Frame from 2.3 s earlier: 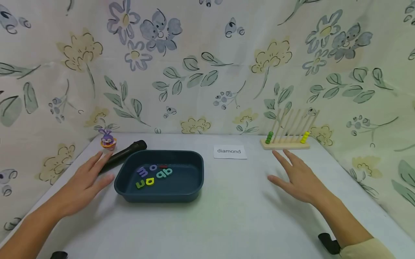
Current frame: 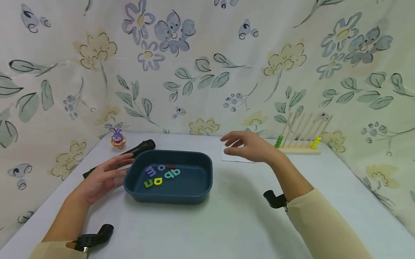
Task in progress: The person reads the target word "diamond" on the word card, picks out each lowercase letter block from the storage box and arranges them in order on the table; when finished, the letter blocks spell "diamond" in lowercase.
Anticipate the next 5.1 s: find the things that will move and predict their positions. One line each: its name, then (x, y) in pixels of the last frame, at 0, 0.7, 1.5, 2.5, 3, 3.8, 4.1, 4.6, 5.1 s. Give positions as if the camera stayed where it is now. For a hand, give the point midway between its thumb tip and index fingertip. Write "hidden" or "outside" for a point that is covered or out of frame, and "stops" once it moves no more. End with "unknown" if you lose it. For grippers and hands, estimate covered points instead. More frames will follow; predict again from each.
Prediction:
teal letter d block: (176, 172) (176, 172) (176, 172) (176, 172) (176, 172) (174, 176) (173, 175) (173, 171) (172, 162)
right hand: (222, 148) (204, 146) (180, 143) (172, 160) (173, 171) (173, 178) (174, 179) (172, 173) (171, 164)

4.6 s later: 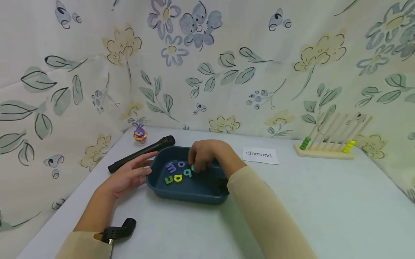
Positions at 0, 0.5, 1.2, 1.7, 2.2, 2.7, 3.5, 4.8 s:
teal letter d block: (193, 168) (193, 160) (198, 156) (203, 148) (209, 150) (218, 151) (237, 159) (248, 179)
right hand: (193, 171) (192, 162) (196, 158) (203, 150) (210, 152) (219, 154) (239, 161) (249, 181)

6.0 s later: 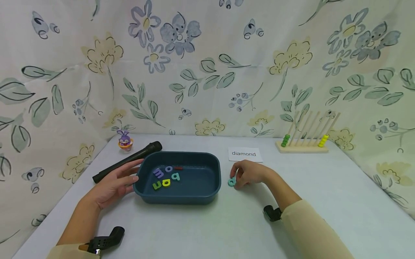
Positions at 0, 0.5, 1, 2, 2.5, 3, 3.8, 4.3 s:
right hand: (233, 184) (233, 183) (232, 171) (212, 151) (198, 146) (186, 151) (179, 165) (179, 170)

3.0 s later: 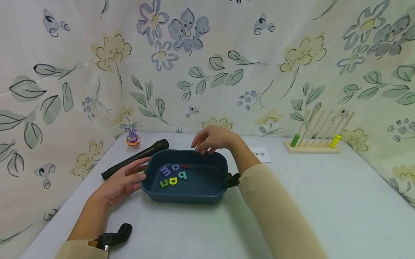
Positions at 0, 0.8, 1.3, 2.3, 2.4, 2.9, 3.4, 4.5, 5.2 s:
red letter i block: (185, 167) (185, 167) (185, 167) (187, 173) (187, 173) (186, 175) (184, 170) (189, 146) (204, 139)
right hand: (193, 149) (187, 164) (186, 168) (188, 175) (189, 176) (188, 178) (186, 171) (186, 150) (201, 143)

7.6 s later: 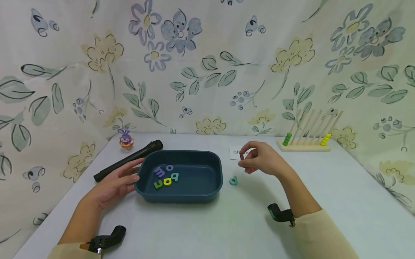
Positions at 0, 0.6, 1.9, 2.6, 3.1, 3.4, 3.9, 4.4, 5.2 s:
red letter i block: (242, 158) (245, 166) (240, 182) stops
right hand: (240, 161) (243, 170) (238, 184) (239, 184) (239, 183) (239, 182) (238, 166) (230, 158) (211, 150)

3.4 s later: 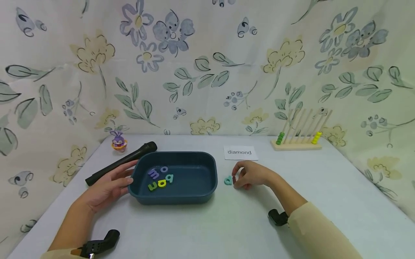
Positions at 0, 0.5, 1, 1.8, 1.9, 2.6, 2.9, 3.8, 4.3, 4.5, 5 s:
right hand: (234, 182) (232, 166) (225, 158) (206, 150) (203, 150) (179, 151) (171, 155) (160, 174) (160, 180) (159, 183) (162, 184)

